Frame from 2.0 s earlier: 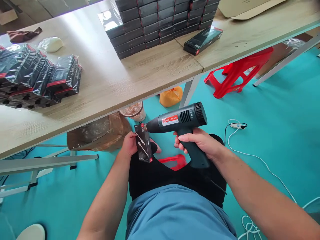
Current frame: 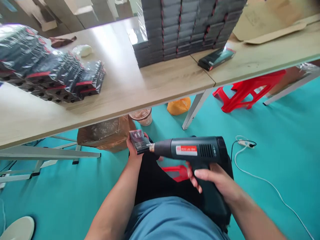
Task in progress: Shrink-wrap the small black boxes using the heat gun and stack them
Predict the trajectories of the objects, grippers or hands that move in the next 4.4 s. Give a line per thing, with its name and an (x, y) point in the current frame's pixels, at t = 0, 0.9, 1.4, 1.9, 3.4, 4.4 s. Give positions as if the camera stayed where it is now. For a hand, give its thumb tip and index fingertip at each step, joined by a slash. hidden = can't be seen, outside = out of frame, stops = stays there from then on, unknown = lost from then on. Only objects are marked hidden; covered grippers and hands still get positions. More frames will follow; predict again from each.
dark heat gun with red label: (196, 149) (191, 149) (184, 147) (186, 152) (173, 151) (186, 134)
small black box in shrink film: hidden (139, 135) (140, 135) (139, 135) hidden (145, 148)
right hand: (194, 168)/(188, 164) (184, 170)/(181, 169) (177, 167)/(177, 168) (179, 169)/(179, 169) (175, 171)/(172, 169) (185, 156)/(182, 154)

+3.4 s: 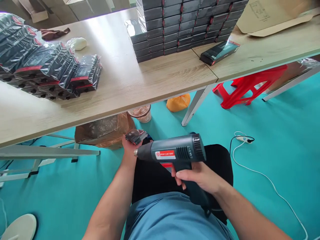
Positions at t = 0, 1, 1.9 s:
dark heat gun with red label: (175, 150) (188, 132) (196, 136)
small black box in shrink film: hidden (145, 147) (147, 138)
right hand: (177, 170)/(173, 168) (187, 154)/(184, 153) (192, 160)/(188, 160)

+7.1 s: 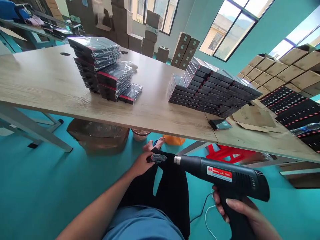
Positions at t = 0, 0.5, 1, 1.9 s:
dark heat gun with red label: (227, 176) (209, 160) (204, 154) (202, 159)
small black box in shrink film: hidden (159, 157) (156, 155) (145, 159)
right hand: (224, 195)/(215, 188) (208, 176)/(202, 174) (202, 169)/(197, 168) (201, 173)/(195, 171)

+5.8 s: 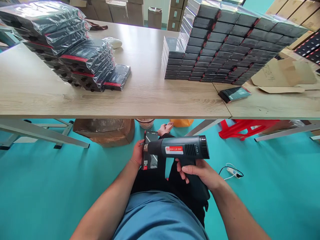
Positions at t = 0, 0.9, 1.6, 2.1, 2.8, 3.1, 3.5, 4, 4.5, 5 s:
dark heat gun with red label: (181, 148) (199, 144) (186, 141) (177, 145) (187, 159) (183, 158) (177, 159) (179, 152) (174, 149) (187, 146)
small black box in shrink film: (150, 151) (153, 150) (153, 152) (151, 152) (150, 148) (149, 147) (139, 142) (141, 145) (137, 143) (140, 144)
left hand: (146, 139)/(152, 140) (148, 140)/(158, 140) (149, 141)/(157, 142) (148, 140)/(155, 141) (144, 139)/(154, 138) (143, 138)/(153, 137) (133, 138)/(143, 135) (129, 142)/(137, 140) (128, 141)/(134, 142) (130, 143)/(136, 140)
right hand: (180, 166)/(176, 161) (197, 155)/(192, 152) (183, 163)/(181, 161) (178, 166)/(176, 164) (188, 176)/(187, 174) (186, 178)/(187, 179) (179, 181)/(176, 178) (171, 172)/(171, 172) (172, 168)/(171, 166) (179, 163)/(177, 159)

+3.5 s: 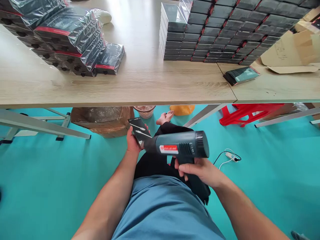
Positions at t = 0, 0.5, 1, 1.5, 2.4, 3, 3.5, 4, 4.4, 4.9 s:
dark heat gun with red label: (179, 145) (181, 139) (176, 136) (189, 132) (188, 143) (186, 125) (173, 117) (186, 142) (195, 135) (193, 129)
small black box in shrink film: (139, 131) (142, 135) (137, 133) (141, 133) (138, 132) (144, 138) (143, 139) (142, 137) (144, 140) (147, 142)
left hand: (133, 127)/(143, 124) (129, 131)/(137, 129) (128, 131)/(134, 131) (130, 133)/(136, 129) (134, 134)/(134, 132) (140, 135)/(141, 132) (139, 135)/(139, 133) (136, 126)/(142, 129) (139, 130)/(151, 130) (143, 131)/(154, 132)
right hand: (181, 166)/(178, 163) (173, 158)/(173, 158) (174, 154)/(173, 153) (181, 149)/(179, 145) (187, 160)/(183, 156) (183, 143)/(179, 139) (173, 140)/(171, 137) (187, 163)/(182, 160) (194, 149)/(190, 146) (190, 139)/(186, 138)

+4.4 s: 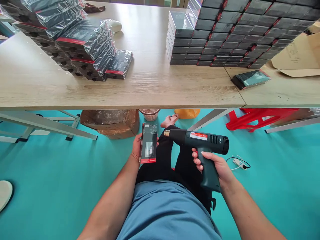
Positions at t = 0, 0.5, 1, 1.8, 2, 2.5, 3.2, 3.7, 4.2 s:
dark heat gun with red label: (201, 140) (199, 134) (185, 126) (177, 156) (189, 155) (192, 143) (196, 118) (185, 145) (191, 143)
small black box in shrink film: (149, 143) (151, 145) (152, 143) (145, 136) (147, 138) (149, 139) (152, 142) (148, 138) (141, 137)
left hand: (144, 132)/(155, 132) (147, 133)/(158, 135) (146, 132)/(154, 134) (138, 131)/(148, 127) (137, 131)/(146, 126) (140, 131)/(150, 128) (144, 131)/(154, 131) (140, 129)/(152, 127) (128, 131)/(137, 128)
right hand: (200, 154)/(195, 151) (196, 144)/(192, 142) (180, 152)/(179, 150) (179, 175)/(179, 173) (182, 174)/(180, 172) (182, 167)/(182, 166) (189, 136)/(185, 133) (187, 164)/(187, 162) (185, 164)/(183, 162)

